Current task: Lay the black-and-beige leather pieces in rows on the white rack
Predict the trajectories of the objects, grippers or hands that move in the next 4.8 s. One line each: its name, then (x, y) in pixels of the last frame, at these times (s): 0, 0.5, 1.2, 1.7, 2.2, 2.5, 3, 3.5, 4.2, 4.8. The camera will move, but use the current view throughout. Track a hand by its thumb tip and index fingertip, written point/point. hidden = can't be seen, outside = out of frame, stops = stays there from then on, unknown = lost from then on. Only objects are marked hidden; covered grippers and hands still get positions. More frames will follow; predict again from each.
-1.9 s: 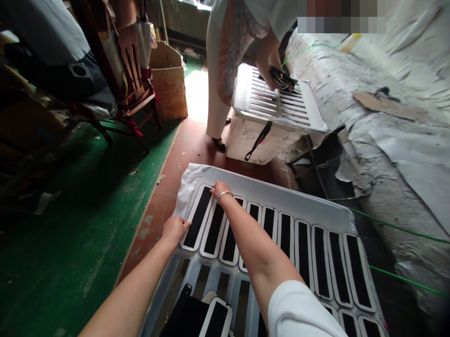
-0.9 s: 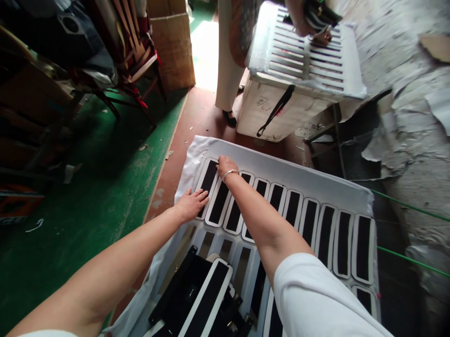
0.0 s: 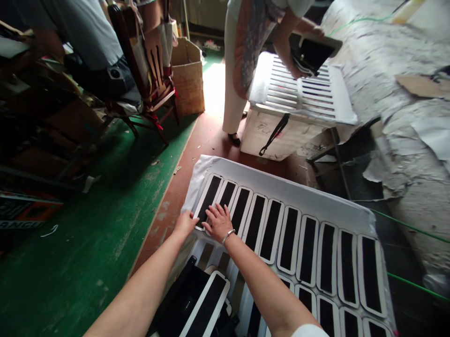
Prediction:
black-and-beige leather piece: (206, 307) (206, 307) (206, 307) (206, 307) (206, 307) (206, 307) (206, 307) outside (183, 329) (183, 329)
white cloth rack cover: (278, 264) (278, 264) (278, 264) (278, 264) (278, 264) (278, 264) (278, 264) (278, 264) (262, 253) (265, 246)
left hand: (197, 218)/(194, 220) (195, 216)/(192, 221) (190, 215)/(186, 222) (193, 215)/(196, 209) (195, 219)/(204, 211) (189, 223)/(199, 217) (174, 304)/(177, 295) (157, 288)/(154, 270) (131, 294)/(129, 301) (129, 288)/(128, 300)
right hand: (203, 223)/(206, 210) (217, 189)/(219, 179) (212, 177)/(213, 176) (212, 177)/(214, 176) (207, 191)/(208, 182) (206, 195)/(208, 183) (232, 294)/(231, 282) (191, 298)/(187, 286) (152, 249)/(153, 249) (150, 252)/(157, 248)

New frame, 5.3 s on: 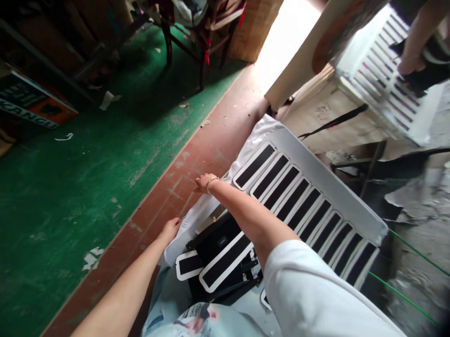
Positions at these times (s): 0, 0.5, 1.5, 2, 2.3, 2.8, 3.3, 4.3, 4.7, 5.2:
black-and-beige leather piece: (226, 261) (229, 262) (238, 271) (230, 226) (232, 231) (229, 229) (230, 220) (220, 229) (226, 223) (218, 221)
white cloth rack cover: (274, 220) (286, 236) stops
left hand: (181, 220)/(176, 226) (208, 241)/(208, 231) (224, 252)/(216, 241) (212, 221)/(211, 224) (212, 222)/(213, 223) (219, 218)/(219, 217) (218, 209)/(222, 209) (219, 229)/(210, 230) (226, 221)/(223, 223) (217, 218)/(211, 222)
right hand: (190, 185)/(197, 182) (246, 249)/(245, 252) (250, 268)/(255, 248) (225, 221)/(252, 213) (224, 227)/(250, 220) (223, 221)/(249, 215) (223, 212)/(250, 211) (233, 228)/(231, 228) (237, 224)/(235, 224) (226, 223)/(222, 226)

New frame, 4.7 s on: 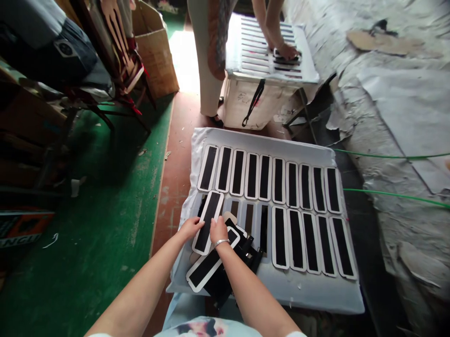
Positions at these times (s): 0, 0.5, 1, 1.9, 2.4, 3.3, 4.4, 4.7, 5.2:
black-and-beige leather piece: (208, 223) (203, 226) (200, 224) stops
black-and-beige leather piece: (212, 261) (212, 261) (212, 261) (212, 261) (212, 261) (212, 261) outside (272, 295) (300, 275)
left hand: (204, 222)/(204, 225) (197, 224)/(194, 230) (196, 221)/(193, 230) (197, 221)/(193, 230) (195, 222)/(190, 231) (197, 243)/(204, 231) (279, 321)/(265, 316) (285, 274)/(280, 278) (270, 259)/(273, 258)
right hand: (213, 219)/(213, 219) (207, 223)/(206, 227) unknown

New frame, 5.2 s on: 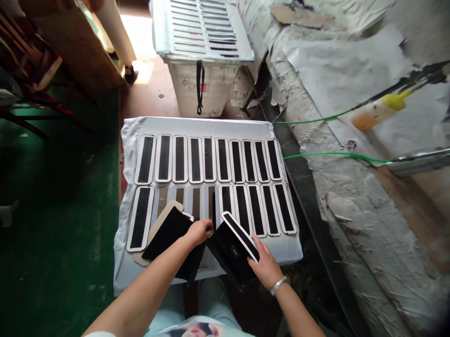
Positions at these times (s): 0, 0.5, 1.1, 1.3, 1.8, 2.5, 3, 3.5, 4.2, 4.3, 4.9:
black-and-beige leather piece: (238, 240) (243, 223) (231, 207) (236, 209) (216, 202) (213, 210) (215, 212) (213, 210) (210, 204) stops
black-and-beige leather piece: (191, 262) (176, 261) (181, 259) (181, 259) (181, 259) (181, 259) (181, 259) (181, 259) (186, 251) (186, 252) (195, 274)
left hand: (209, 232)/(213, 231) (195, 239)/(190, 239) (196, 231)/(212, 222) (201, 229)/(216, 215) (212, 201)/(211, 204) (209, 205)/(204, 209) (209, 207)/(205, 211) (209, 206)/(205, 209) (188, 247)/(194, 236) (185, 249)/(191, 243) (189, 285)/(190, 283)
right hand: (251, 257)/(252, 234) (250, 244)/(253, 225) (232, 227)/(243, 211) (233, 227)/(244, 212) (209, 217)/(223, 206) (224, 232)/(222, 232) (222, 232)/(222, 232) (215, 223)/(212, 205) (215, 223)/(211, 205) (215, 223)/(211, 205) (200, 224)/(198, 221)

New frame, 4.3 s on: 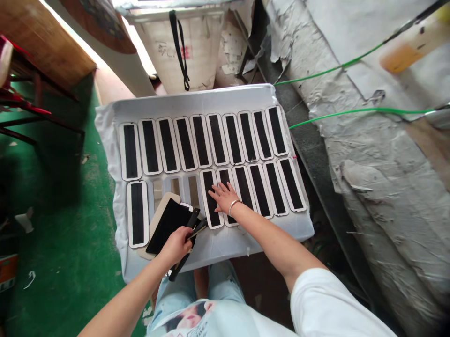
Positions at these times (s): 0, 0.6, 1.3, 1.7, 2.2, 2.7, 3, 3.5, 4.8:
black-and-beige leather piece: (167, 227) (167, 227) (169, 232) (160, 236) (170, 230) (188, 255) (185, 236) (201, 211) (190, 206)
black-and-beige leather piece: (189, 243) (202, 266) (239, 211) (240, 206) stops
left hand: (186, 242)/(192, 235) (191, 282)/(192, 279) (164, 211)/(159, 203) (146, 214)/(151, 213) (137, 219)/(152, 213) (168, 250)/(182, 236) (190, 247)/(191, 222) (188, 217)/(194, 214) (188, 213)/(186, 220)
right hand: (216, 211)/(209, 192) (197, 216)/(196, 212) (252, 207)/(255, 200) (173, 230)/(180, 223) (169, 256)/(173, 251) (200, 217)/(199, 217) (184, 239)/(190, 215) (199, 199)/(200, 201) (195, 194)/(201, 193)

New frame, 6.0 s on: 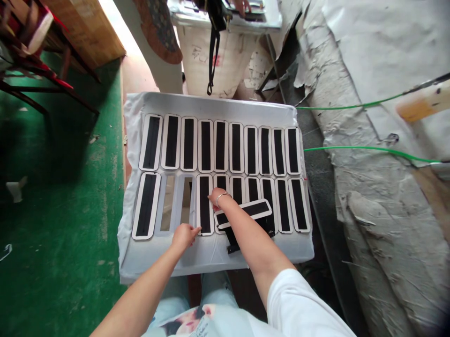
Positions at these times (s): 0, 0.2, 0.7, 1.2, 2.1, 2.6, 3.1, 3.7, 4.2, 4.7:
black-and-beige leather piece: (247, 215) (247, 215) (247, 215) (247, 215) (244, 218) (253, 230) (212, 254) (206, 230) (208, 231) (191, 199)
left hand: (201, 227)/(195, 239) (199, 227)/(196, 227) (203, 196)/(200, 184) (209, 207)/(203, 189) (224, 219)/(225, 210) (250, 235)/(242, 239) (200, 260)/(184, 262) (187, 232)/(192, 229) (180, 216)/(196, 226) (180, 207)/(178, 211)
right hand: (207, 198)/(212, 205) (207, 197)/(212, 205) (213, 196)/(215, 198) (211, 178)/(210, 176) (257, 229)/(257, 232) (266, 234)/(260, 235) (242, 266)/(244, 245) (200, 220)/(201, 223) (199, 215)/(199, 219) (188, 195)/(190, 198)

